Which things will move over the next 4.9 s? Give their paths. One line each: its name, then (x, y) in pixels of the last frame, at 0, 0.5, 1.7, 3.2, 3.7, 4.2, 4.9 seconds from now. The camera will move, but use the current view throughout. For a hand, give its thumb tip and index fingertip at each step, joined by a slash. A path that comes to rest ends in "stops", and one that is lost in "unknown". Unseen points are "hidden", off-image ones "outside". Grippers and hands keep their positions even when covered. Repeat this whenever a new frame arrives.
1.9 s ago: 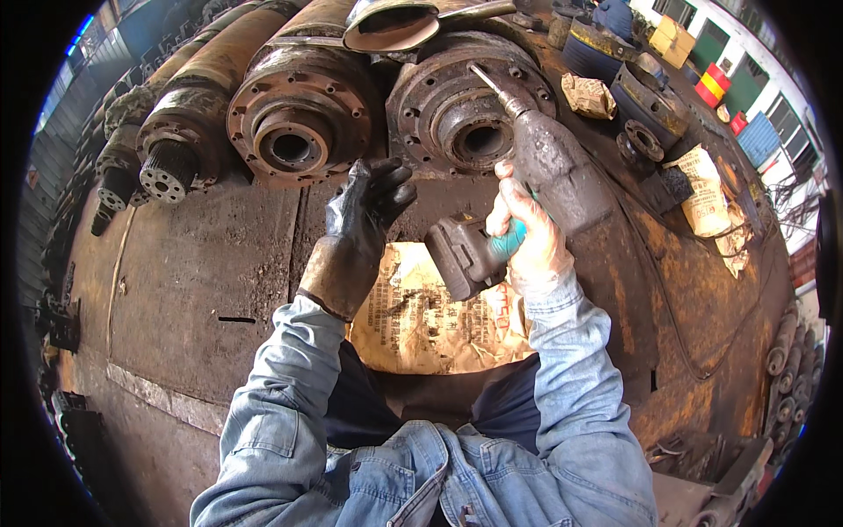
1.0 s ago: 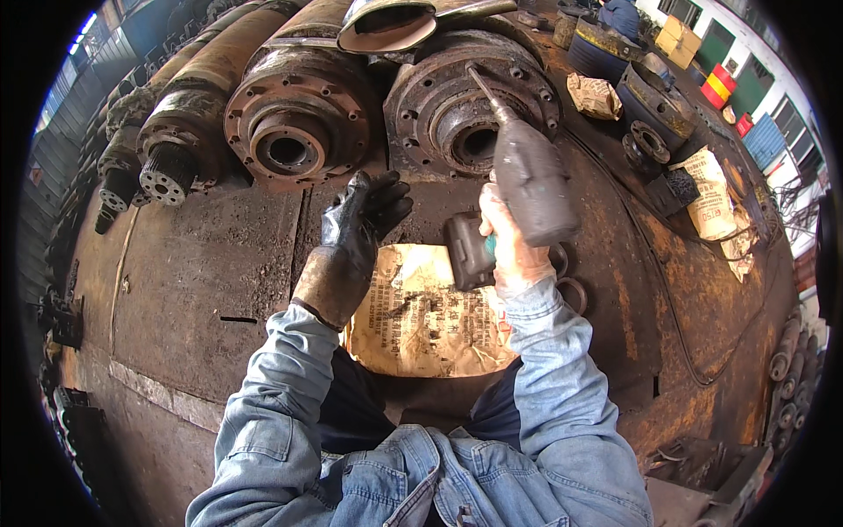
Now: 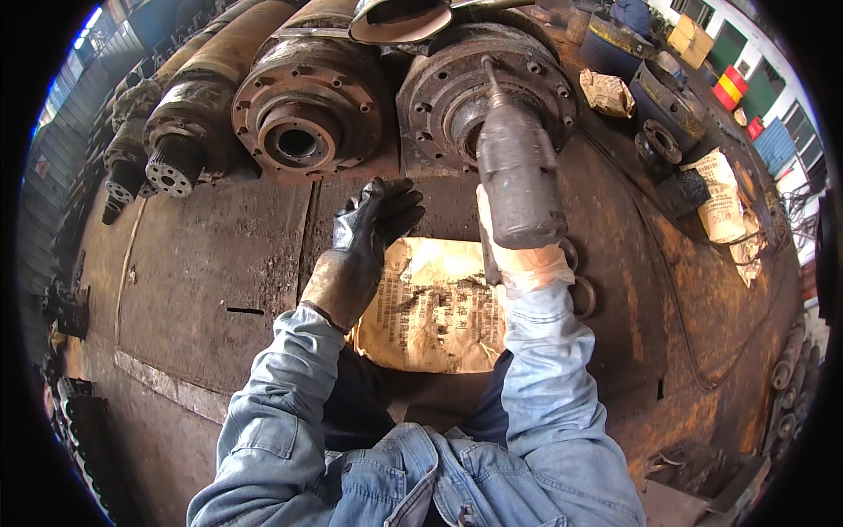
cordless impact wrench: (519, 178) (505, 176) (521, 202) (456, 329) (454, 329) (458, 331) (505, 299)
long hex bit socket: (493, 83) (488, 80) (493, 96) (418, 273) (415, 278) (412, 280) (432, 243)
left hand: (373, 185)/(403, 185) (381, 189)/(411, 190) (461, 62)/(470, 94) (404, 223)/(411, 236) (410, 246)/(429, 246) (408, 226)/(405, 232) (398, 194)/(420, 205)
right hand: (524, 185)/(505, 159) (490, 197)/(497, 155) (542, 194)/(518, 167) (455, 354)/(448, 310) (450, 360)/(445, 312) (466, 312)/(436, 302) (473, 331)/(469, 291)

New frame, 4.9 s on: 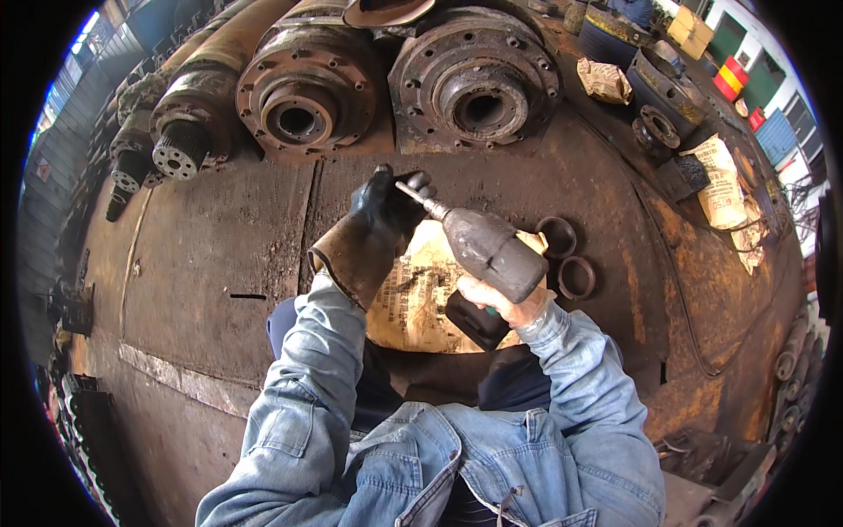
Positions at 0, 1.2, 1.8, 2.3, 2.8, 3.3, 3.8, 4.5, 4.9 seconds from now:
cordless impact wrench: (494, 254) (539, 136) (546, 146) (549, 140) (518, 144) (552, 164) (558, 171) (556, 160) (548, 162)
long hex bit socket: (421, 200) (514, 56) (517, 59) (518, 59) (511, 59) (539, 82) stops
left hand: (392, 163)/(413, 174) (418, 196)/(413, 213) (427, 193)/(428, 206) (422, 187)/(427, 197) (465, 83)/(478, 113) (497, 84)/(509, 114) (516, 85)/(527, 113) (489, 116)/(505, 142) (486, 118)/(499, 140)
right hand: (464, 289)/(457, 245) (513, 149)/(526, 131) (507, 165)/(510, 150) (500, 159)/(504, 149) (519, 148)/(513, 132) (522, 188)/(524, 176) (523, 145)/(525, 118) (560, 165)/(550, 139) (573, 170)/(552, 144)

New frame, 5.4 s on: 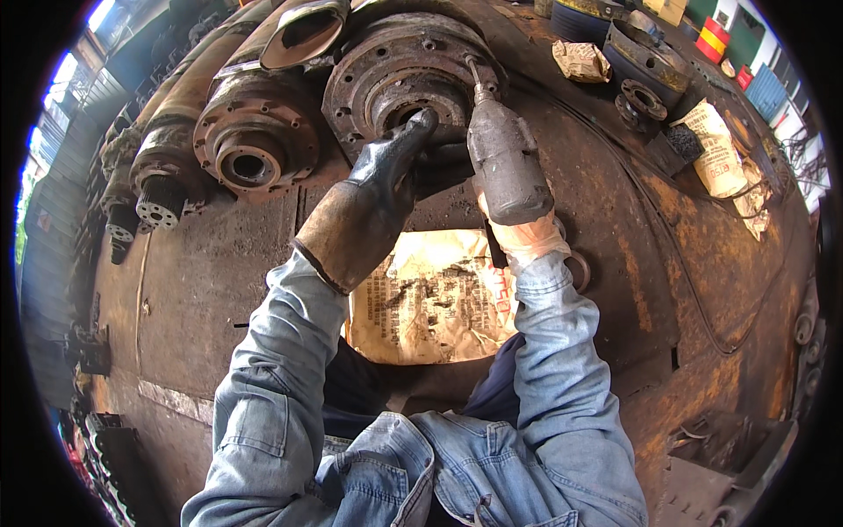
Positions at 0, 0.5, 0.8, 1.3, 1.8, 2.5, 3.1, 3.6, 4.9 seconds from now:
cordless impact wrench: (507, 163) (521, 168) (520, 196) (485, 292) (461, 315) (489, 279) (552, 236) (553, 235) (528, 239)
long hex bit socket: (477, 80) (483, 85) (486, 111) (457, 225) (421, 258) (378, 197) (422, 96) (424, 70) hidden
left hand: (415, 117)/(435, 138) (439, 91)/(457, 114) (463, 73)/(478, 98) (460, 175)/(474, 177) (416, 211)/(442, 223) (401, 200)/(418, 211) (430, 115)/(414, 111) (438, 82)/(431, 79) (424, 60)/(429, 54)
right hand: (483, 181)/(488, 154) (500, 156)/(501, 138) (535, 180)/(510, 160) (479, 329)/(484, 268) (456, 346)/(456, 293) (505, 261)/(472, 245) (509, 268)/(513, 238) (513, 264)/(517, 239) (487, 256)/(494, 212)

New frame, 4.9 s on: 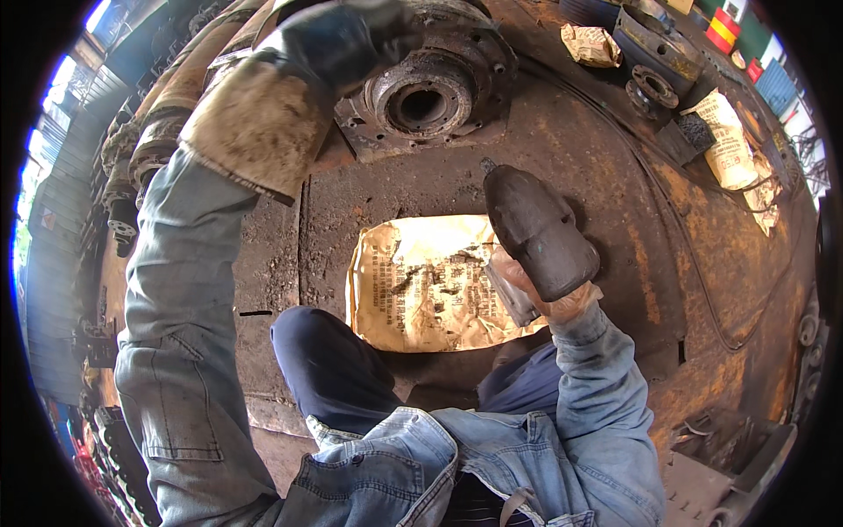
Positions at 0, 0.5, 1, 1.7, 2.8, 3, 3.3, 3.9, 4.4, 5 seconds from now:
cordless impact wrench: (540, 235) (564, 224) (594, 208) (512, 240) (530, 183) (553, 178) (553, 178) (530, 179) (539, 177) (532, 233)
long hex bit socket: hidden (398, 54) (412, 186) (445, 163) (507, 97) (513, 97) (515, 95) (511, 94) (511, 95) (517, 120)
left hand: (428, 41)/(433, 35) (399, 89)/(384, 77) (423, 187)/(453, 200) (451, 141)/(492, 147) (390, 195)/(422, 208) (387, 195)/(419, 207) (354, 178)/(387, 187) (346, 187)/(378, 192) (372, 179)/(410, 192) (482, 98)/(511, 115)
right hand: (496, 251)/(503, 204) (519, 247)/(519, 218) (545, 233)/(545, 212) (471, 262)/(468, 223) (486, 192)/(493, 184) (505, 194)/(507, 177) (496, 188)/(496, 165) (477, 184)/(486, 178) (493, 192)/(497, 189) (505, 247)/(511, 199)

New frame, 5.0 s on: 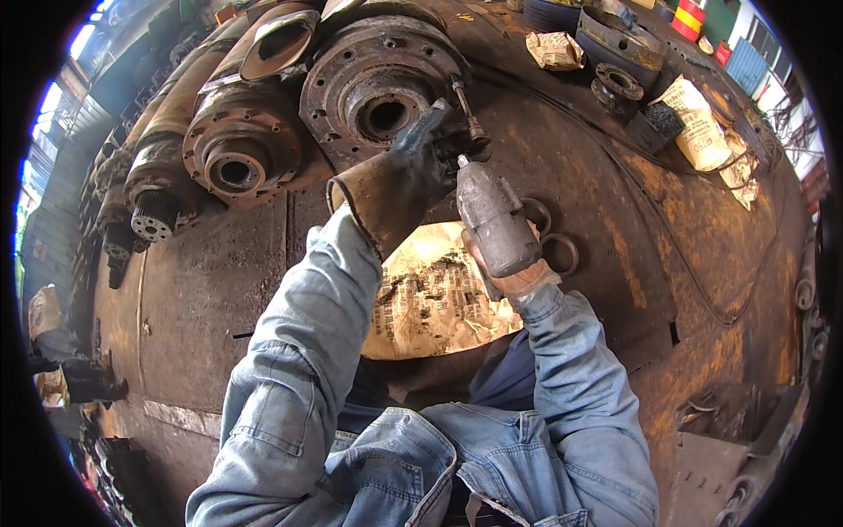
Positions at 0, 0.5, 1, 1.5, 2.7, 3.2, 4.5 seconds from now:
cordless impact wrench: (495, 219) (580, 198) (570, 192) (575, 178) (487, 222) (484, 219) (526, 176)
long hex bit socket: (470, 119) (468, 104) (388, 96) (398, 161) (423, 154) (426, 157) (477, 125)
left hand: (436, 103)/(465, 116) (478, 105)/(502, 124) (392, 113)/(382, 112) (420, 185)/(417, 186) (438, 136)/(457, 145) (438, 132)/(467, 146) (379, 199)/(403, 213)
right hand: (471, 232)/(473, 190) (532, 212)/(542, 186) (523, 205)/(525, 185) (526, 195)/(530, 176) (461, 234)/(457, 197) (460, 238)/(452, 206) (495, 193)/(492, 185)

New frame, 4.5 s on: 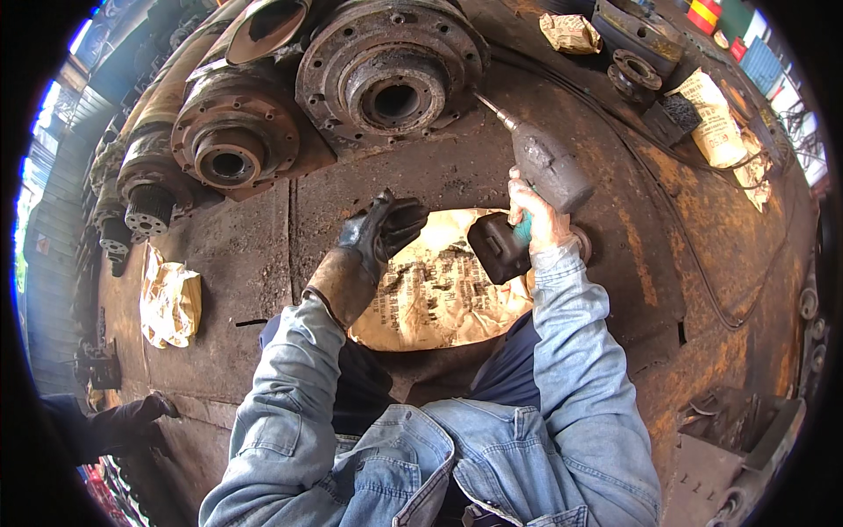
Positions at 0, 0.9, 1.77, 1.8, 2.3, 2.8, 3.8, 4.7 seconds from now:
cordless impact wrench: (549, 171) (507, 189) (494, 234) (493, 238) (485, 262) (527, 227) (550, 202) (563, 205)
long hex bit socket: (497, 112) (484, 114) (462, 164) (462, 166) (431, 130) (416, 209) (402, 81) (393, 78)
left hand: (385, 190)/(411, 204) (392, 193)/(418, 211) (470, 131)/(502, 148) (468, 134)/(501, 152) (429, 130)/(453, 140) (447, 226)/(458, 234) (425, 102)/(408, 93) (407, 104)/(391, 101)
right hand: (514, 189)/(511, 179) (484, 194)/(485, 177) (488, 259)/(491, 217) (489, 261)/(491, 219) (478, 283)/(486, 228) (506, 214)/(498, 176) (512, 226)/(513, 219) (522, 227)/(520, 205)

